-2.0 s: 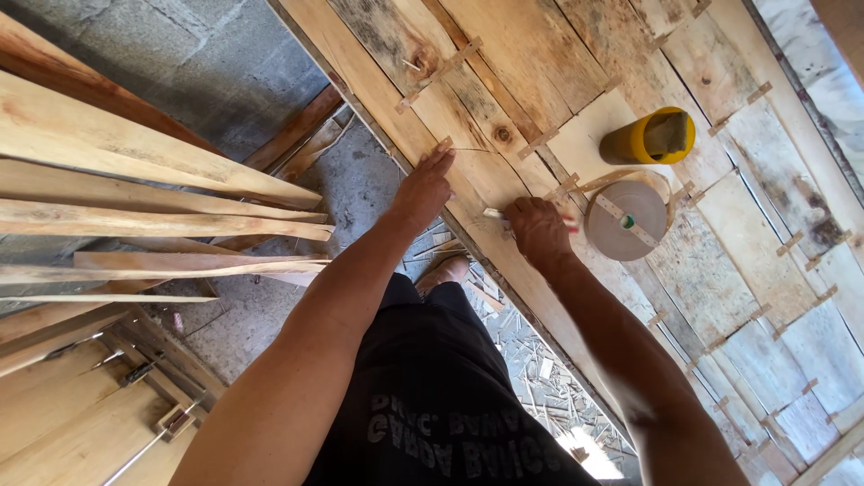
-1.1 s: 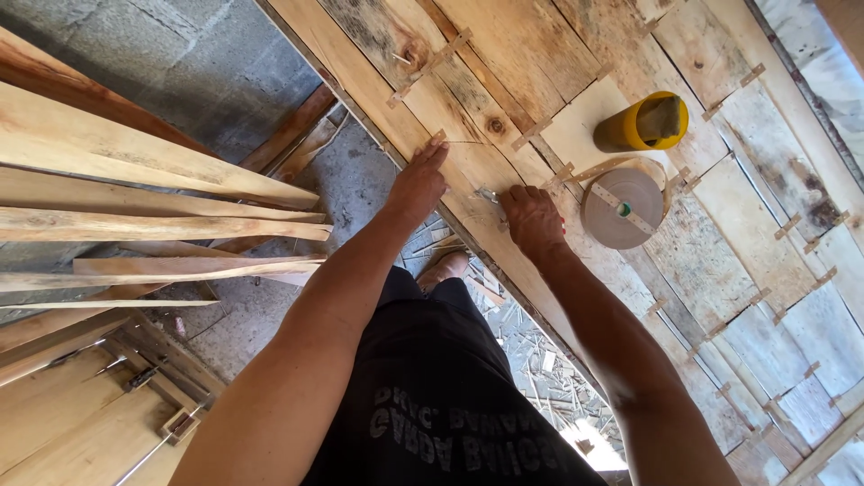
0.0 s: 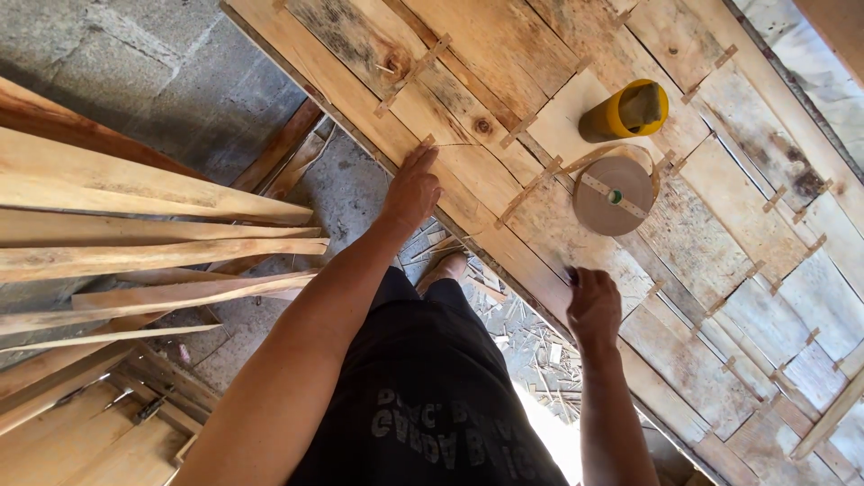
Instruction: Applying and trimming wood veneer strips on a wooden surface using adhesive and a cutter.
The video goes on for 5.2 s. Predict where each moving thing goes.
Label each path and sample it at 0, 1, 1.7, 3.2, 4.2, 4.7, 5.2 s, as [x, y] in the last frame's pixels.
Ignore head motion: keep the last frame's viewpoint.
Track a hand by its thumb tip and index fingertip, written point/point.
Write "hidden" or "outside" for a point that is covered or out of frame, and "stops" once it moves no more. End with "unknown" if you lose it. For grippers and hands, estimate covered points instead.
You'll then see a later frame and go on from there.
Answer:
red utility knife: [572, 275] [615, 318] [615, 318] [615, 318] [615, 318] [604, 309] [612, 313]
left hand: [442, 193]/[433, 190] [434, 288]/[430, 280] [390, 267]/[378, 230] [417, 178]/[407, 123] [477, 242]/[472, 214] [547, 186]/[553, 175] [559, 163]/[559, 164]
right hand: [570, 284]/[572, 272] [545, 276]/[554, 267] [476, 186]/[477, 166] [409, 230]/[431, 193] [588, 323]/[616, 322] [605, 329]/[626, 322] [614, 327]/[628, 328]

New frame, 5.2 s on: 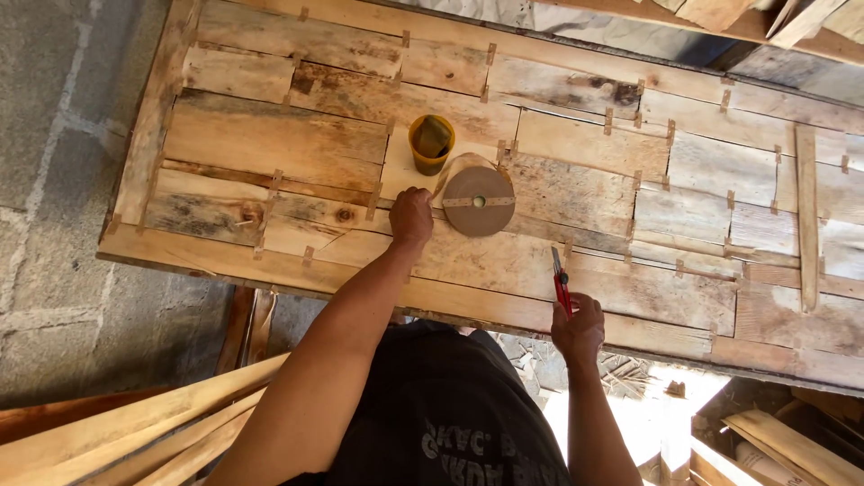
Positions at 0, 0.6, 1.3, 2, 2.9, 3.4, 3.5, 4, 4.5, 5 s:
red utility knife: [562, 286] [511, 259] [518, 237] [526, 262] [492, 260] [498, 274] [497, 263] [447, 225] [448, 230] [641, 195]
roll of brown paper tape: [478, 201] [478, 201] [478, 201] [478, 201] [478, 201] [478, 201] [478, 201] [466, 199] [475, 205] [681, 187]
cut strip of brown tape: hidden hidden hidden hidden [455, 273] [415, 257] [402, 256] [350, 273] [350, 281] [398, 305]
left hand: [427, 204]/[428, 205] [439, 261]/[440, 261] [469, 257]/[455, 254] [472, 257]/[482, 238] [469, 260]/[486, 239] [422, 236]/[416, 219] [405, 237]/[404, 234] [352, 260]/[347, 249] [349, 263]/[343, 250] [390, 285]/[375, 272]
right hand: [557, 304]/[570, 297] [484, 268]/[481, 265] [474, 252]/[483, 255] [517, 277]/[522, 266] [508, 274]/[497, 255] [488, 287]/[497, 278] [483, 272]/[495, 269] [439, 241]/[459, 185] [454, 238]/[468, 208] [639, 197]/[655, 186]

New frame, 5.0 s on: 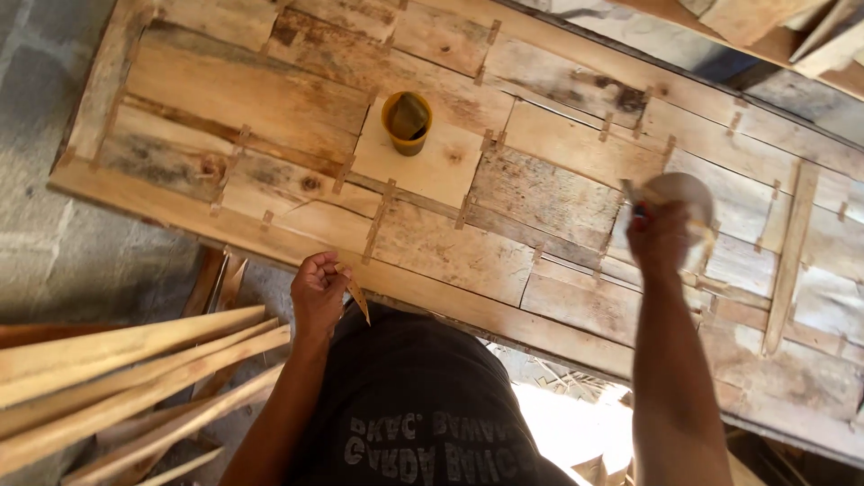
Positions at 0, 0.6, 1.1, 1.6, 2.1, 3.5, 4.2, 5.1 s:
red utility knife: [636, 207] [684, 213] [578, 197] [372, 165] [415, 169] [581, 249] [594, 292] hidden
roll of brown paper tape: [675, 207] [702, 220] [690, 238] stops
yellow cup with sponge: [406, 121] [406, 121] [406, 121] [411, 136] [445, 152] [592, 192] stops
cut strip of brown tape: [355, 293] [345, 305] [333, 295] [312, 289] [315, 287] [436, 211] [528, 232] [556, 251]
left hand: [349, 271]/[335, 256] [332, 284]/[326, 276] [324, 275]/[306, 261] [304, 273]/[285, 257] [307, 268]/[292, 254] [458, 199]/[452, 198] [532, 200]/[537, 214] [543, 240]/[549, 239]
right hand: [629, 211]/[648, 201] [660, 232]/[703, 218] [563, 196]/[578, 202] [411, 170]/[411, 159] [446, 173]/[450, 169] [565, 246]/[583, 244] [571, 284]/[591, 277] [573, 256]/[571, 254]

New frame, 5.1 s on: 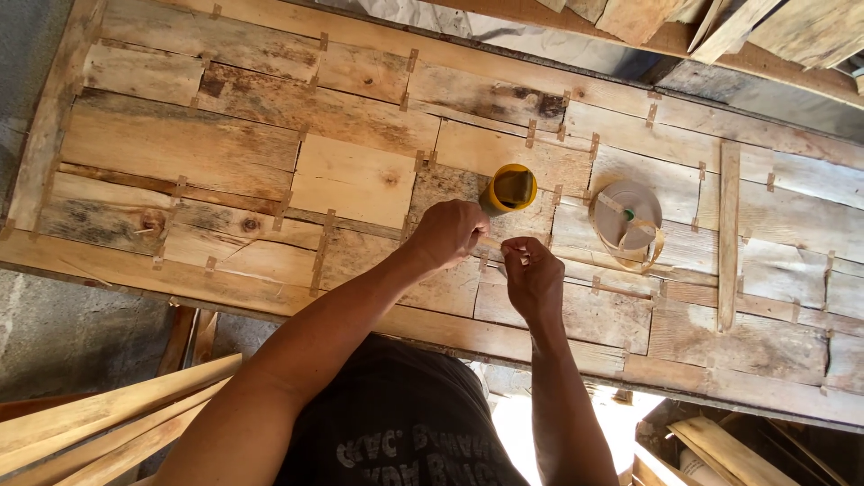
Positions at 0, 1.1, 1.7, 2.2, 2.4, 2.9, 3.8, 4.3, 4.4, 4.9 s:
cut strip of brown tape: [491, 244] [516, 193] [537, 204] [512, 184] [511, 184] [535, 206] [528, 199] [507, 174] [506, 174] [442, 149]
left hand: [479, 235]/[484, 235] [526, 199]/[473, 198] [515, 192]/[471, 191] [524, 195]/[475, 188] [524, 191]/[488, 194] [514, 185]/[482, 196] [514, 181]/[507, 170] [509, 171]/[498, 159] [506, 170]/[496, 159] [453, 147]/[438, 129]
right hand: [506, 246]/[506, 245] [526, 200]/[550, 201] [542, 213]/[565, 206] [527, 199]/[549, 192] [526, 200]/[546, 195] [543, 216]/[565, 203] [545, 205]/[559, 189] [498, 219]/[514, 174] [497, 220]/[515, 176] [510, 218]/[527, 175]

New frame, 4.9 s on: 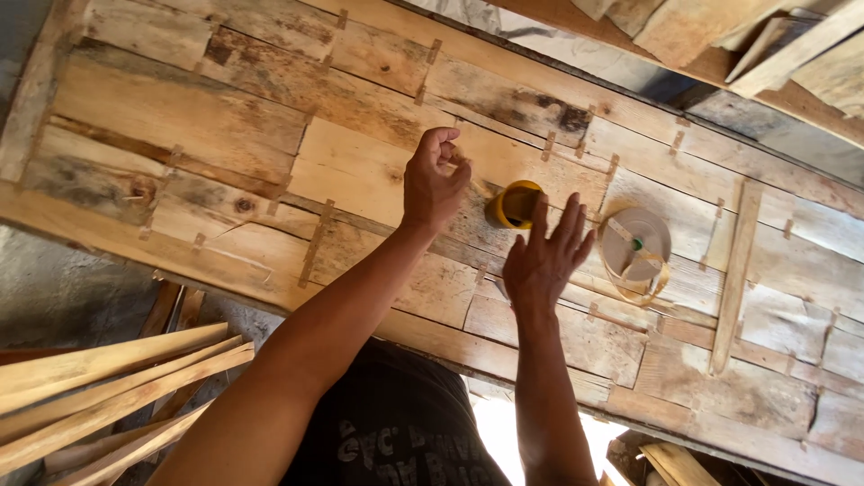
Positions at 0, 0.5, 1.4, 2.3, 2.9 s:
cut strip of brown tape: [455, 158] [381, 235] [278, 171] [284, 149] [281, 147]
left hand: [467, 158]/[454, 136] [382, 251]/[367, 193] [287, 170]/[275, 168] [284, 164]/[270, 164] [278, 153]/[267, 170]
right hand: [518, 239]/[542, 197] [388, 235]/[384, 209] [273, 156]/[275, 139] [280, 146]/[288, 125] [271, 149]/[290, 126]

